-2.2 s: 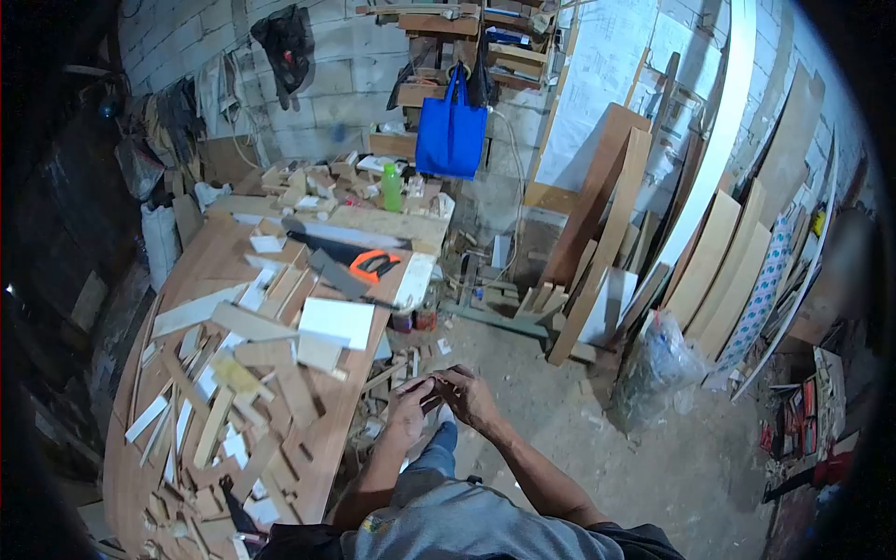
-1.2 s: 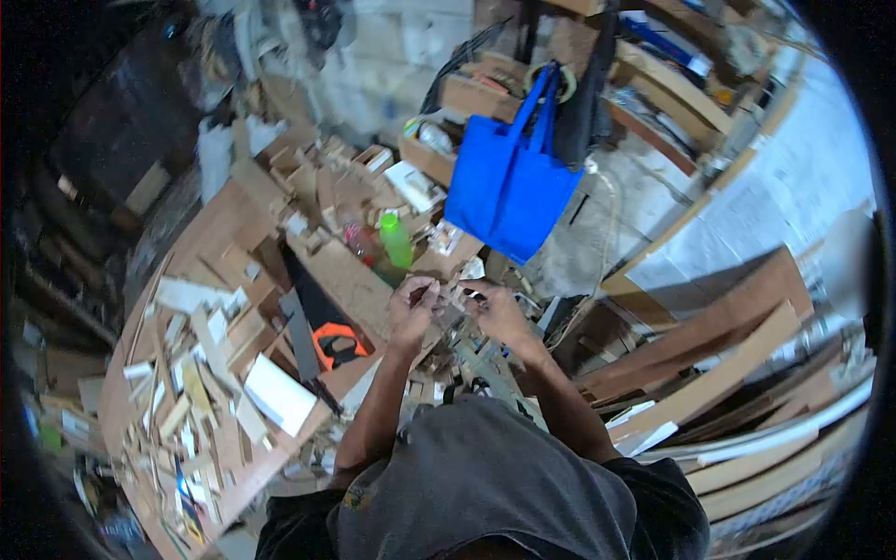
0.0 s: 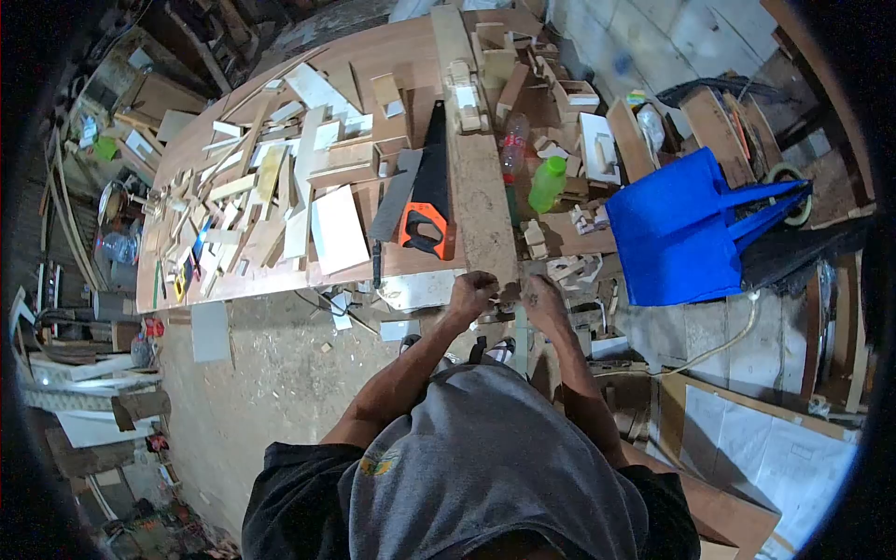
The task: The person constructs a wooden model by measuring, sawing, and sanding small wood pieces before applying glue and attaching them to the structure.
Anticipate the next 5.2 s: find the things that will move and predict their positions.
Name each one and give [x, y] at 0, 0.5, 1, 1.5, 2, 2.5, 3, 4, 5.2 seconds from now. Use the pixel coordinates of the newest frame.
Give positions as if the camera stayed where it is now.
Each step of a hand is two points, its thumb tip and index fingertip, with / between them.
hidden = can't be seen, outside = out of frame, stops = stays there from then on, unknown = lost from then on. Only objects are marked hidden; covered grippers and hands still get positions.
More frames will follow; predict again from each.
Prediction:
tiny wooden model piece: [507, 293] [457, 286] [355, 277] [402, 268] [477, 257] hidden hidden [215, 341] [142, 286]
left hand: [495, 285]/[494, 281] [449, 281]/[448, 282] [354, 273]/[358, 274] [392, 270]/[398, 264] [467, 260]/[472, 254] [415, 277]/[416, 274] [416, 283]/[416, 280] [213, 339]/[217, 336] [140, 286]/[143, 287]
right hand: [522, 297]/[527, 275] [472, 290]/[471, 271] [363, 289]/[362, 268] [404, 273]/[406, 265] [481, 257]/[486, 254] [530, 252]/[548, 233] [533, 249]/[552, 236] [212, 340]/[215, 336] [168, 263]/[170, 260]

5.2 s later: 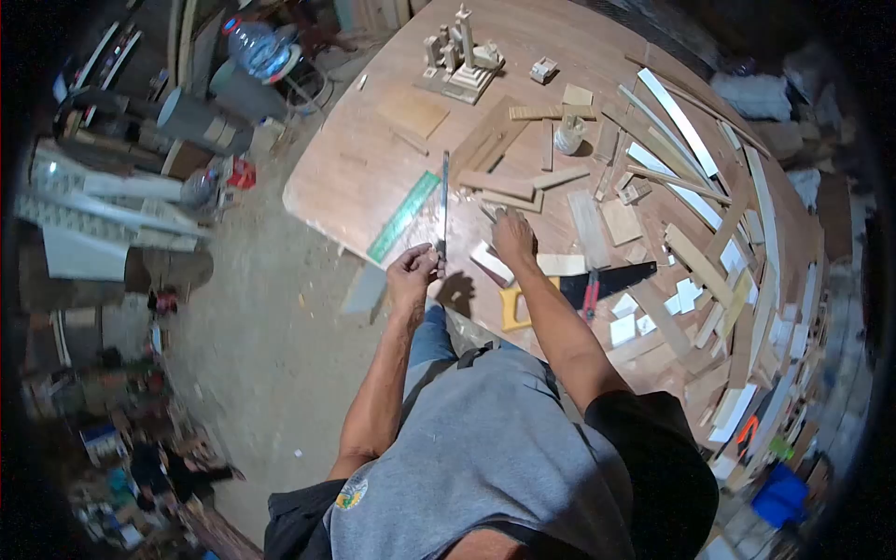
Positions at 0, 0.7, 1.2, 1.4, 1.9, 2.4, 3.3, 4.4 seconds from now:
tiny wooden model piece: [435, 253] [483, 167] [497, 171] [494, 170] [487, 162] [482, 158] [453, 147] [489, 115]
green pencil: [489, 214] [490, 183] [500, 179] [495, 172] [486, 167] [490, 169] [500, 212] [486, 184]
left hand: [432, 254]/[432, 252] [480, 159]/[484, 156] [494, 163]/[499, 157] [491, 162]/[495, 156] [483, 158]/[491, 148] [478, 156]/[486, 150] [448, 149]/[456, 139] [423, 111]/[422, 108]
right hand: [498, 228]/[501, 222] [492, 191]/[497, 174] [503, 192]/[511, 169] [493, 193]/[505, 175] [491, 181]/[497, 166] [499, 180]/[499, 172] [500, 222]/[503, 211] [492, 113]/[493, 111]

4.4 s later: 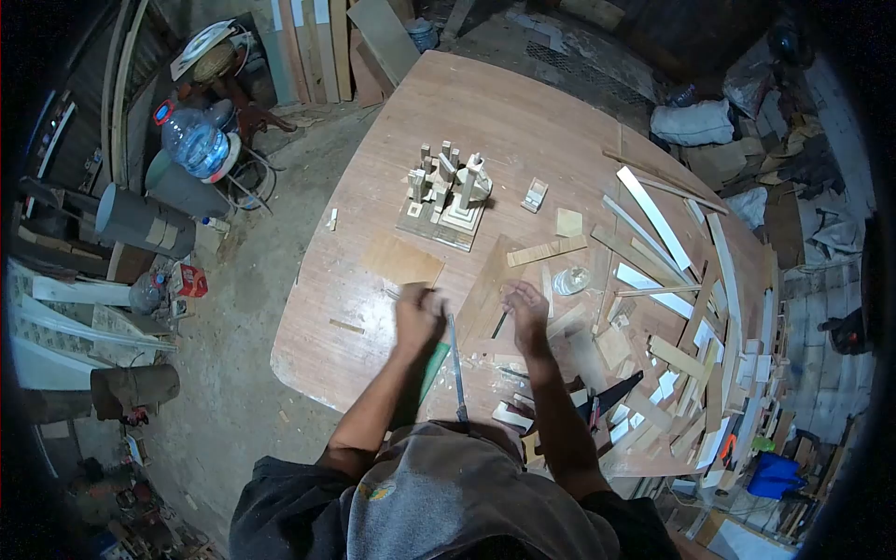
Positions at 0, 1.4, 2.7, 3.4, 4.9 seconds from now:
left hand: [437, 296]/[433, 288] [362, 278]/[352, 271] [363, 278]/[352, 272] [362, 278]/[352, 273] [415, 238]/[390, 220]
right hand: [510, 291]/[508, 283] [466, 174]/[463, 172] [469, 179]/[467, 173] [468, 178]/[463, 171] [517, 434]/[522, 433]

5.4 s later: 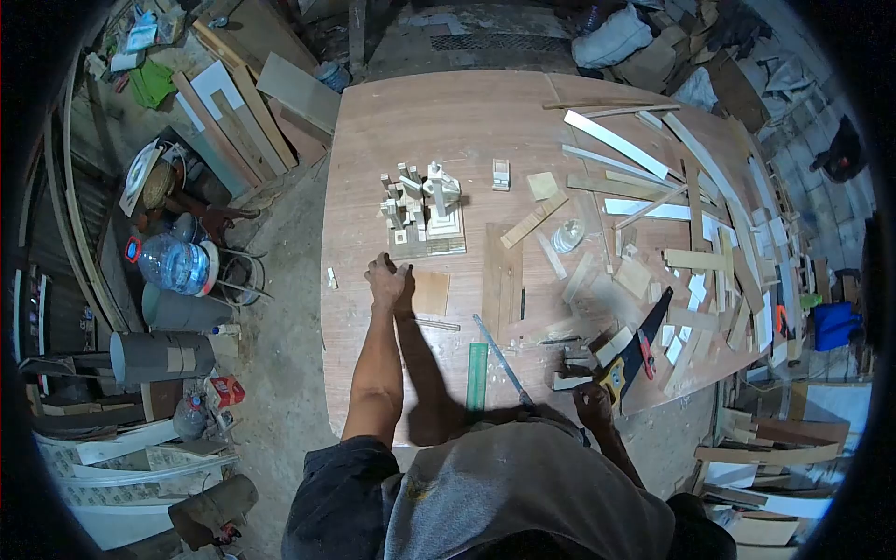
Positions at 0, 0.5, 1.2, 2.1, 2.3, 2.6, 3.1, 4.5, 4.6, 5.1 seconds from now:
narrow saw with black handle: [504, 364] [504, 364] [504, 364] [504, 364] [504, 364] [504, 364] [493, 358] [478, 378] [476, 380] [471, 373]
left hand: [406, 269]/[381, 255] [493, 382]/[491, 388] [482, 410]/[465, 399] [453, 406]/[444, 401] [462, 411]/[451, 408] [520, 409]/[513, 409] [554, 406]/[547, 398] [530, 439]/[509, 430] [525, 436]/[505, 427] [498, 431]/[487, 423]
right hand: [575, 394]/[578, 392] [561, 404]/[565, 406] [547, 433]/[537, 415] [584, 400]/[584, 376] [583, 383]/[583, 362] [607, 390]/[617, 367] [671, 368]/[683, 345] [661, 368]/[673, 343] [656, 372]/[664, 347] [592, 394]/[590, 374]

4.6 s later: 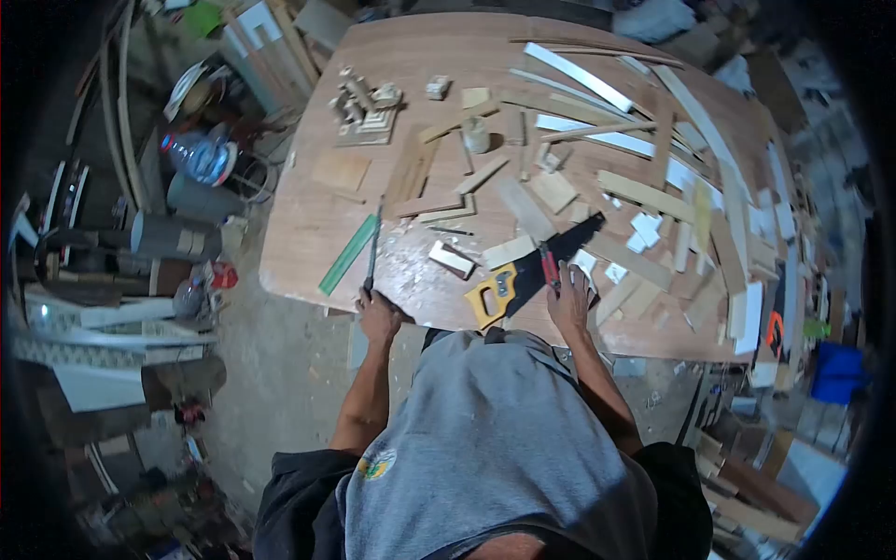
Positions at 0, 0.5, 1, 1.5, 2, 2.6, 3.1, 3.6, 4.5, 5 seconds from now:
narrow saw with black handle: [374, 252] [368, 244] [374, 238] [388, 229] [392, 226] [401, 241] stops
yellow-handled hand saw: [526, 276] [526, 276] [526, 276] [526, 276] [526, 276] [526, 276] [526, 276] [526, 276] [555, 259] [575, 259]
thin wooden stick: [306, 226] [306, 226] [306, 226] [306, 225] [319, 207] [322, 192] [318, 200] stops
left hand: [392, 312]/[375, 295] [368, 296]/[360, 285] [373, 282]/[369, 276] [288, 223]/[288, 219] [308, 213]/[309, 212] [320, 194]/[319, 192] [404, 227]/[403, 220] [398, 225]/[400, 218] [386, 247]/[379, 249] [462, 258]/[463, 249]
right hand: [552, 290]/[564, 261] [459, 282]/[460, 259] [401, 276]/[400, 254] [402, 273]/[402, 263] [416, 279]/[413, 271] [438, 259]/[444, 238] [439, 281]/[454, 259] [434, 279]/[449, 256] [500, 316]/[511, 292] [532, 319]/[546, 296]

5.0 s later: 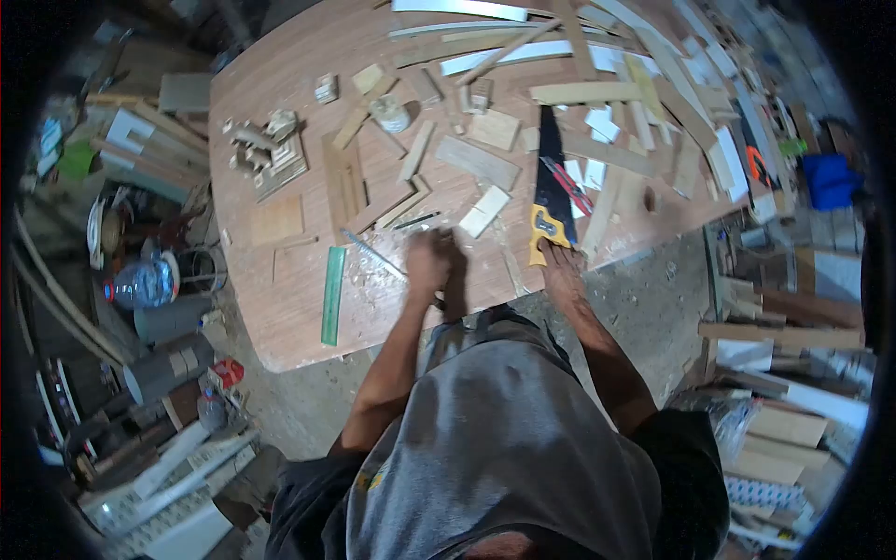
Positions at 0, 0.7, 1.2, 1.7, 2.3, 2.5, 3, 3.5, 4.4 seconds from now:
white and dark red sanding block: [418, 262] [415, 268] [394, 264] [381, 269] stops
white rectangular wood block: [484, 211] [476, 231] [470, 211] [482, 214] [475, 212] [468, 199] [459, 199] stops
left hand: [445, 247]/[440, 238] [479, 283]/[458, 245] [415, 296]/[417, 281] [423, 296]/[421, 270] [496, 255]/[510, 232] [484, 248]/[501, 224] [465, 255]/[472, 231] [423, 291]/[426, 261] [397, 316]/[397, 295]
right hand: [541, 269]/[543, 240] [477, 251]/[488, 205] [482, 238]/[478, 207] [504, 226]/[507, 196] [604, 220]/[615, 201] [614, 233]/[618, 214] [549, 239]/[556, 228] [530, 296]/[546, 267] [531, 276]/[547, 256]

